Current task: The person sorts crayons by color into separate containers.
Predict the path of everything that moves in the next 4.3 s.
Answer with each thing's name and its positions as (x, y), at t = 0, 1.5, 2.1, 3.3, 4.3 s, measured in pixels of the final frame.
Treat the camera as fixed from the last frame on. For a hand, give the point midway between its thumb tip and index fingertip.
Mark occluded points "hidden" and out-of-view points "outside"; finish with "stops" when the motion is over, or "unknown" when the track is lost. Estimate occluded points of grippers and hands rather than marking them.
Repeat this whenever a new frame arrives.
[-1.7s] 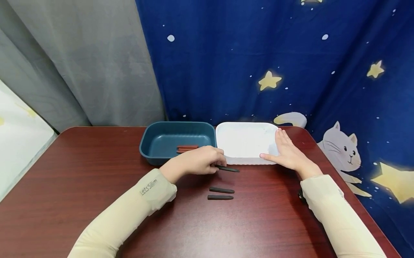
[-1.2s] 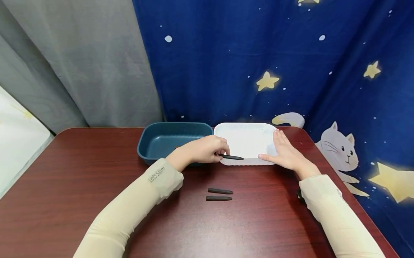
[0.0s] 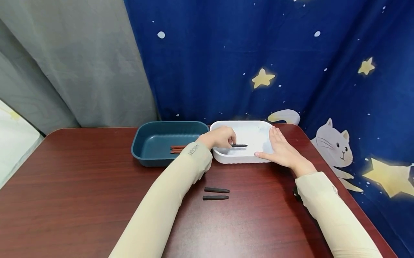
black crayon: (217, 190) (217, 190) (217, 190) (218, 190) (225, 174)
left hand: (228, 146) (220, 164) (212, 186) (209, 190) (215, 174)

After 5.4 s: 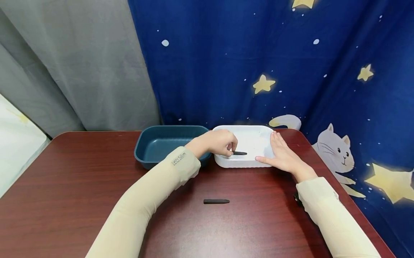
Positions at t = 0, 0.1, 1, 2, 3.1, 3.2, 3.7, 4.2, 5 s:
left hand: (228, 152) (227, 151) (226, 150) (230, 156) (213, 195) (212, 198) (211, 203) (211, 201) (212, 195)

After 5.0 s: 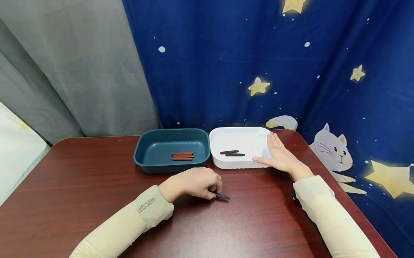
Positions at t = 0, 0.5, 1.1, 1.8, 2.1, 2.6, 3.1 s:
black crayon: (219, 196) (222, 183) (225, 164) (235, 152) stops
left hand: (211, 196) (214, 185) (218, 165) (228, 153) stops

